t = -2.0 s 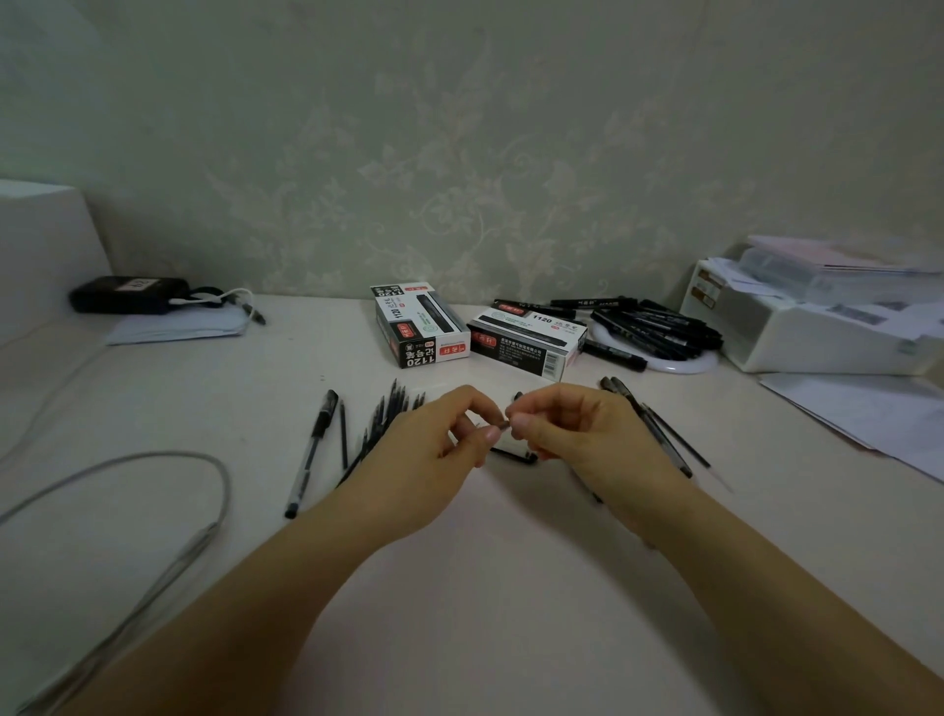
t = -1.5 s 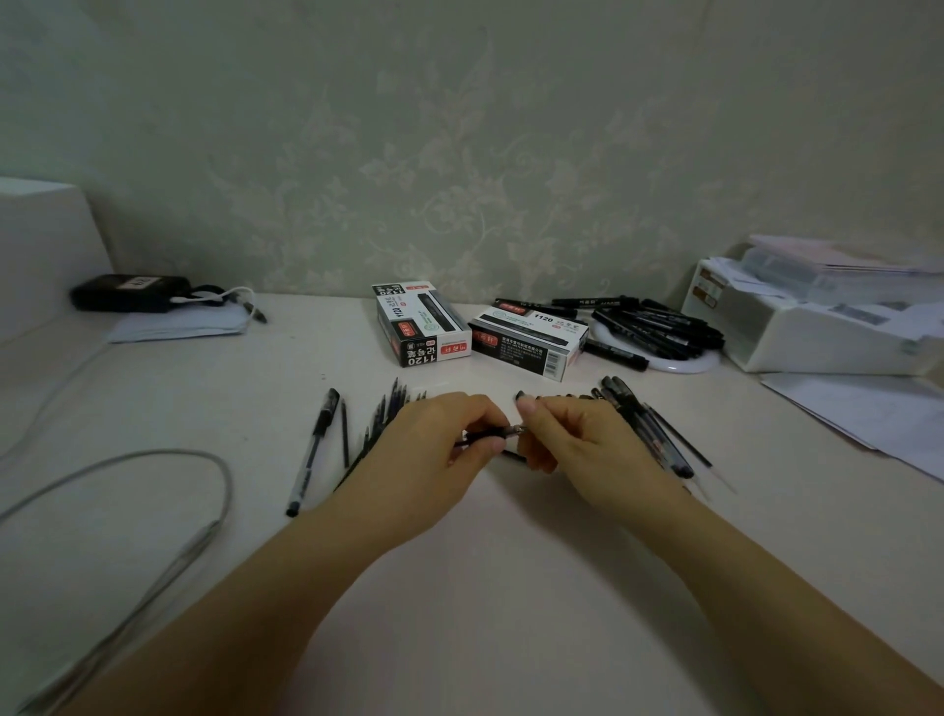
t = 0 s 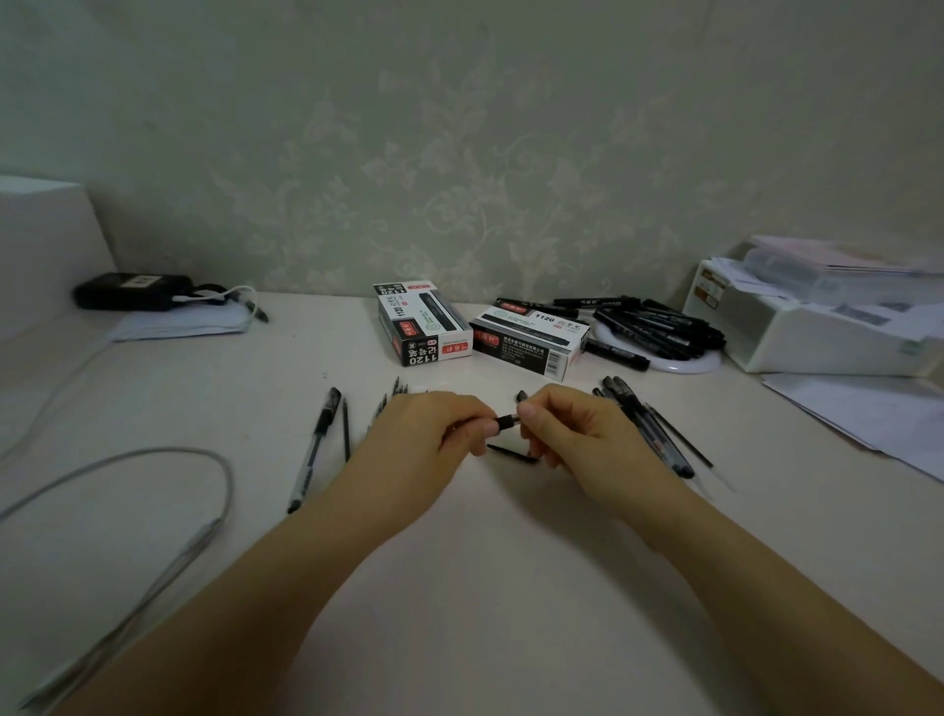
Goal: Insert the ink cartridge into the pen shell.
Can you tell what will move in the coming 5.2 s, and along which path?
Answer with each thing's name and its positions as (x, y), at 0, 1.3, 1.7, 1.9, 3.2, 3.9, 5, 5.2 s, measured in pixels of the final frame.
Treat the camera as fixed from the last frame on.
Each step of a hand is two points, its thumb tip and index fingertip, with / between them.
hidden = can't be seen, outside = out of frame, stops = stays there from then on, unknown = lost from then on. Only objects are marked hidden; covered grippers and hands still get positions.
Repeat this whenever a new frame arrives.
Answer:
black gel pen with clear barrel: (499, 424) (462, 428) (476, 431) (476, 430) hidden (305, 449) stops
clear pen cap with black clip: (512, 453) (521, 419) (517, 427) (516, 425) hidden (326, 402) stops
black gel pen with clear barrel: hidden hidden hidden hidden (540, 416) (462, 405) (465, 424) (466, 430)
clear pen cap with black clip: hidden hidden hidden hidden (522, 400) (486, 364) (526, 395) (514, 451)
left hand: (492, 416)/(505, 429) (488, 419)/(497, 417) (490, 424)/(499, 423) (489, 419)/(498, 419) (382, 382)/(362, 382) (467, 400)/(471, 408) (496, 429)/(473, 423) (475, 433)/(468, 429)
right hand: (519, 403)/(519, 435) (517, 417)/(511, 406) (514, 424)/(510, 418) (514, 422)/(509, 416) (554, 421)/(573, 435) (511, 389)/(507, 412) (529, 395)/(536, 392) (507, 454)/(514, 448)

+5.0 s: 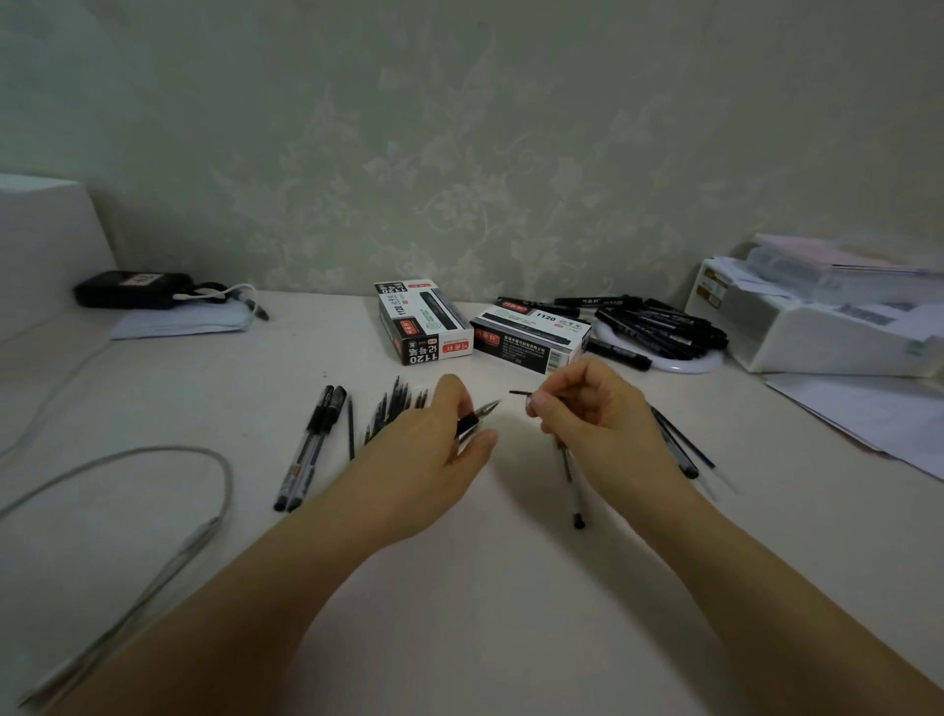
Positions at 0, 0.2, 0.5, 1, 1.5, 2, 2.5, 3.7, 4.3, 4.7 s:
black gel pen with clear barrel: (466, 424) (466, 429) (471, 433) (484, 427) (482, 431) (478, 430) (474, 425) (485, 431) (472, 433) (400, 406)
clear pen cap with black clip: (527, 394) (515, 451) (513, 480) stops
silver cone pen tip: (488, 407) (494, 414) (505, 421) (515, 426) (518, 422) (518, 419) (539, 399) (533, 456) stops
thin black ink cartridge: hidden hidden hidden hidden hidden hidden (511, 409) (554, 390) (661, 411) (667, 420)
left hand: (497, 429)/(473, 423) (476, 432)/(469, 428) (485, 434)/(478, 427) (499, 423)/(507, 431) (505, 428)/(512, 435) (501, 429)/(506, 435) (494, 418)/(508, 411) (507, 422)/(531, 371) (490, 423)/(507, 408) (426, 412)/(401, 412)
right hand: (530, 394)/(538, 391) (508, 454)/(515, 448) (494, 459)/(508, 435) (515, 411)/(508, 434) (515, 400)/(510, 418) (517, 419)/(514, 414) (539, 397)/(533, 394) (595, 361)/(573, 362) (666, 410)/(668, 419) (656, 394)/(657, 402)

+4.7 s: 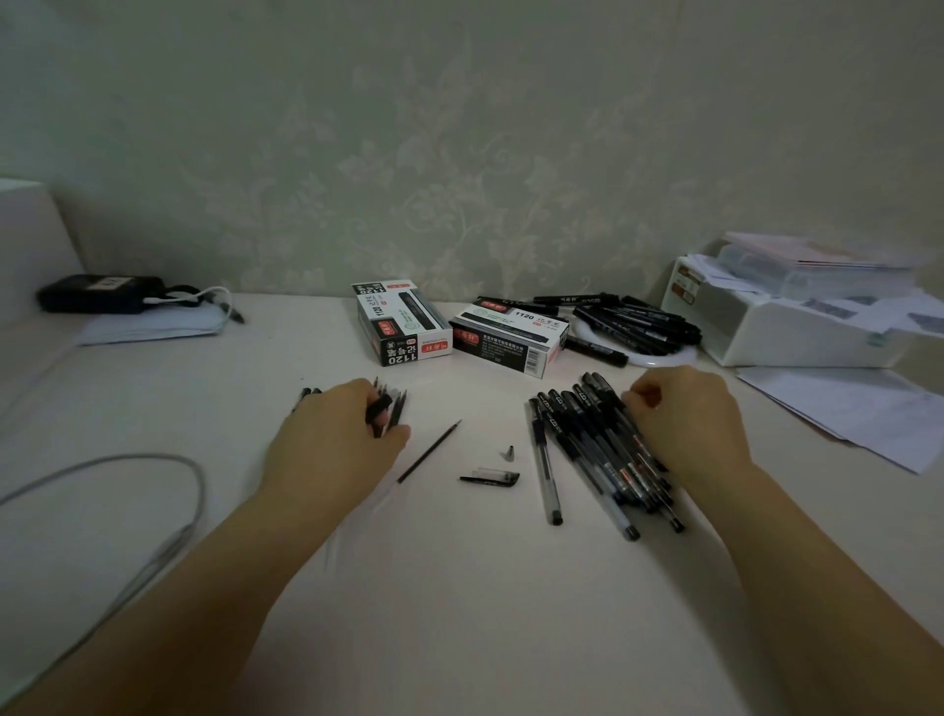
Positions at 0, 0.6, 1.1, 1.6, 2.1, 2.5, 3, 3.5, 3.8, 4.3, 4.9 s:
black gel pen with clear barrel: (378, 407) (412, 397) (449, 410) (454, 417) (458, 423) (450, 412) (448, 419) (450, 423) (453, 426) stops
silver cone pen tip: (509, 453) (509, 453) (509, 453) (509, 453) (509, 453) (509, 453) (509, 453) (509, 453) (503, 440) (494, 417) (493, 420)
thin black ink cartridge: (641, 415) (652, 431) hidden hidden hidden hidden hidden hidden hidden hidden hidden
thin black ink cartridge: (423, 456) (452, 397) (567, 368) (559, 370) (543, 375) (481, 388) (483, 396) (483, 403) (485, 408) hidden hidden
left hand: (404, 413)/(379, 413) (432, 408)/(418, 428) (470, 399)/(492, 392) (481, 407)/(502, 405) (487, 412)/(509, 413) (472, 402)/(488, 396) (470, 408)/(489, 402) (471, 414)/(489, 407) (473, 418)/(491, 413) (481, 427)/(500, 422) (473, 425)/(492, 430)
right hand: (632, 389)/(633, 397) (499, 402)/(493, 408) (585, 346)/(565, 366) (571, 350)/(550, 364) (551, 356)/(534, 368) (479, 463)/(490, 442) (487, 457)/(492, 445) (530, 430)/(490, 407) (508, 447)/(487, 449) (499, 416)/(495, 401) (499, 418)/(495, 406)

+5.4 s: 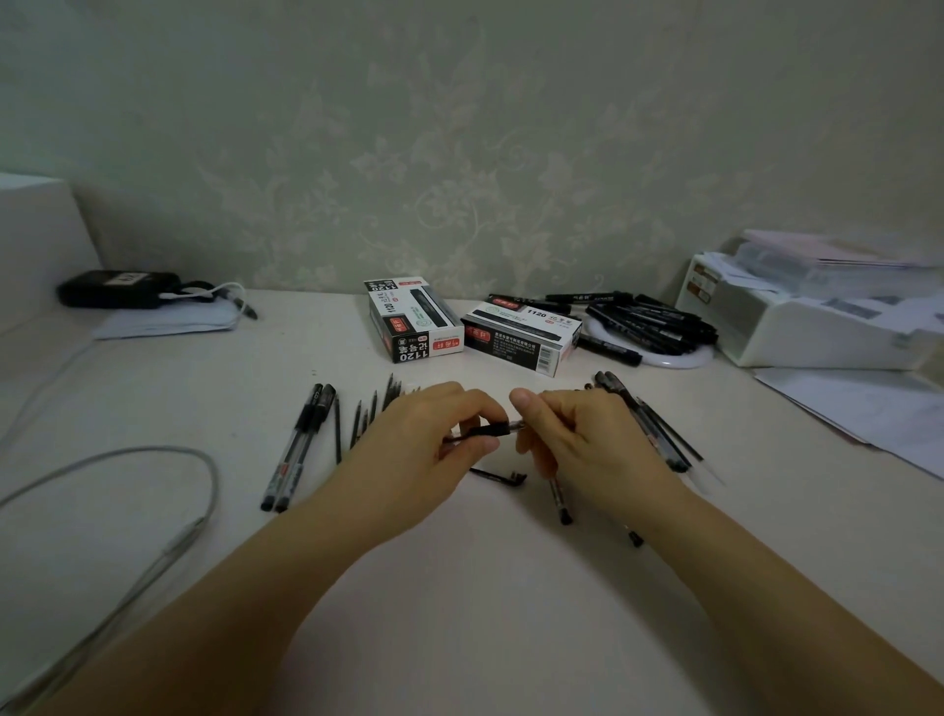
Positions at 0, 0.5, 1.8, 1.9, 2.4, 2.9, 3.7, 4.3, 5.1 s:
black gel pen with clear barrel: (479, 431) (475, 428) (473, 417) (476, 417) (448, 403) (448, 425) (459, 430) (461, 411) (289, 455)
clear pen cap with black clip: (499, 475) (499, 475) (499, 475) (499, 475) (499, 475) (515, 418) (508, 423) (502, 394) (305, 392)
silver cone pen tip: (516, 425) (513, 421) hidden hidden (483, 393) (486, 422) hidden hidden hidden
black gel pen with clear barrel: (558, 496) (558, 496) (558, 496) (558, 496) (558, 496) (558, 496) (558, 496) (558, 496) (544, 463)
left hand: (498, 435)/(508, 425) (496, 431)/(509, 419) (497, 422)/(506, 403) (495, 420)/(504, 399) (466, 398)/(471, 388) (466, 420)/(478, 414) (488, 423)/(500, 418) (476, 402)/(483, 401) (303, 393)/(282, 403)
right hand: (516, 390)/(518, 443) (510, 395)/(509, 433) (505, 409)/(507, 437) (505, 405)/(510, 435) (474, 452)/(494, 441) (510, 422)/(508, 412) (496, 429)/(498, 414) (496, 418)/(502, 380) (525, 430)/(553, 445)

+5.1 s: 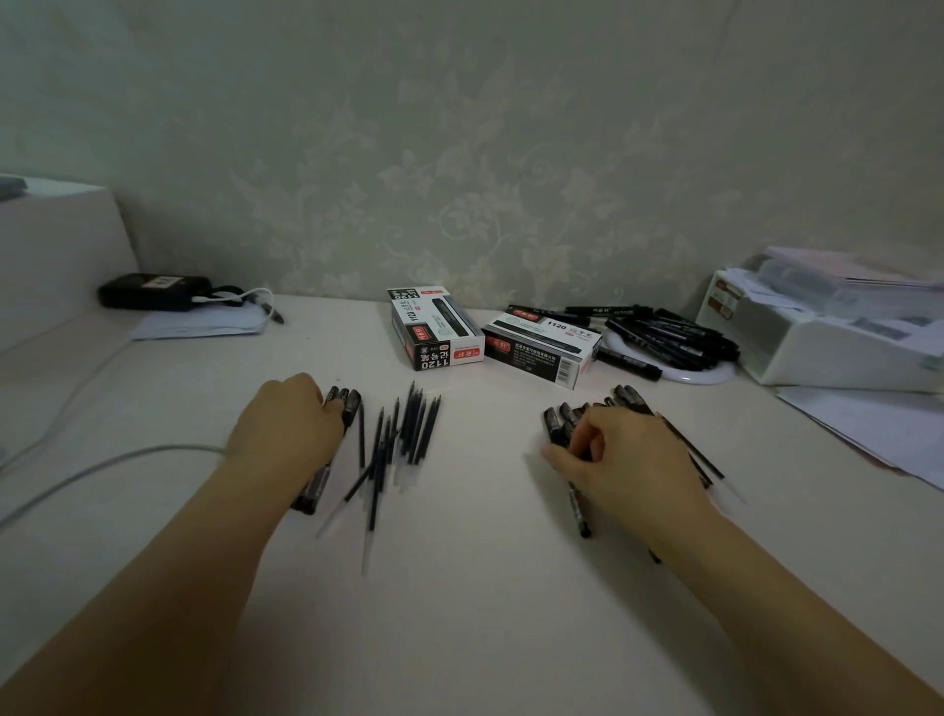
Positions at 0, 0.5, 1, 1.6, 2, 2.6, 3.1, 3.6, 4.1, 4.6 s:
black gel pen with clear barrel: (568, 475) (526, 455) (507, 420) (474, 421) (483, 440) (504, 444) (507, 459) (519, 445) (507, 439) (503, 439)
clear pen cap with black clip: (553, 422) (485, 393) (509, 401) (536, 409) (520, 462) (540, 466) stops
silver cone pen tip: hidden hidden hidden (487, 406) (511, 433) (523, 442) (520, 463) (526, 441) (524, 435) (525, 432)
left hand: (328, 398)/(307, 407) (496, 395)/(509, 422) (522, 417)/(524, 456) (489, 412)/(478, 422) (498, 441)/(499, 432) (509, 439)/(520, 442) (515, 460)/(512, 458) (514, 441)/(518, 442) stops
right hand: (546, 442)/(574, 457) (508, 436)/(524, 459) (521, 410)/(513, 423) (547, 405)/(552, 403) (525, 460)/(531, 446) (525, 433)/(520, 452) (520, 467)/(511, 475) (523, 425)/(523, 448) (529, 425)/(524, 438) (533, 430)/(527, 430)

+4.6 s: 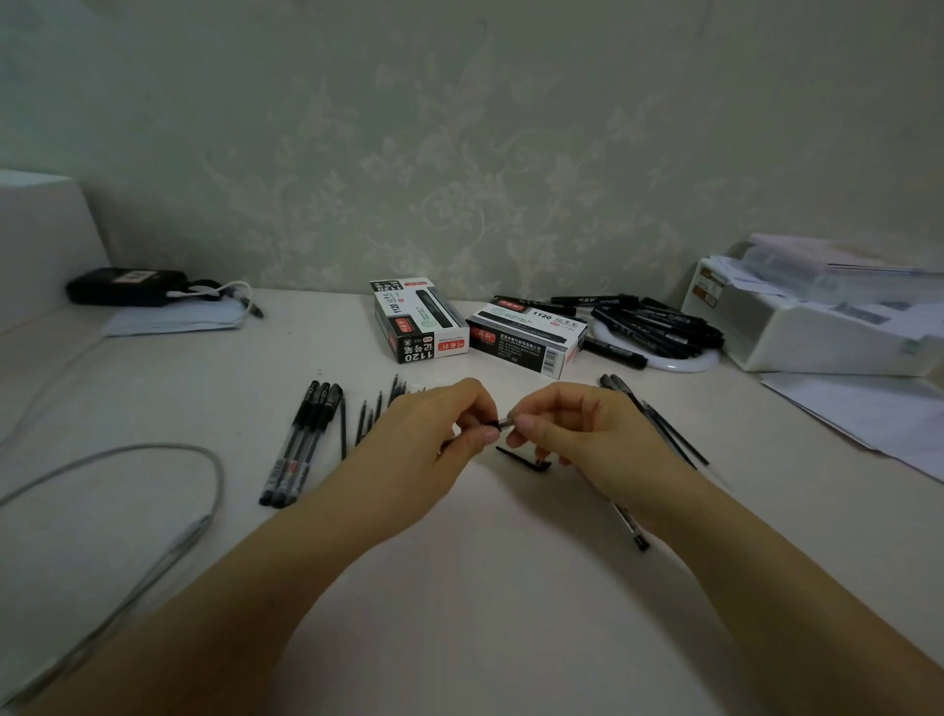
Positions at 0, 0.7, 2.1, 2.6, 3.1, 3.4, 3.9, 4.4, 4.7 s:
black gel pen with clear barrel: (478, 428) (473, 426) (465, 422) (390, 421) (392, 419) (434, 398) (466, 421) stops
silver cone pen tip: (507, 422) hidden (522, 473) stops
thin black ink cartridge: hidden (501, 414) (651, 403) (674, 415) (706, 433) stops
thin black ink cartridge: hidden hidden hidden hidden (418, 416) (493, 377) (585, 364) (562, 379) (562, 380)
left hand: (497, 427)/(499, 427) (487, 420)/(500, 403) (477, 417)/(483, 410) (421, 430)/(390, 428) (396, 425)/(378, 439) (460, 395)/(451, 411) (496, 406)/(512, 421) (501, 411)/(514, 427) (501, 406)/(520, 421)
right hand: (516, 420)/(510, 420) (510, 465)/(512, 460) (645, 403)/(652, 409) (600, 384)/(595, 387) (541, 406)/(535, 410) (510, 396)/(512, 397) (582, 345)/(557, 364) (563, 355)/(544, 375) (568, 355)/(547, 375)

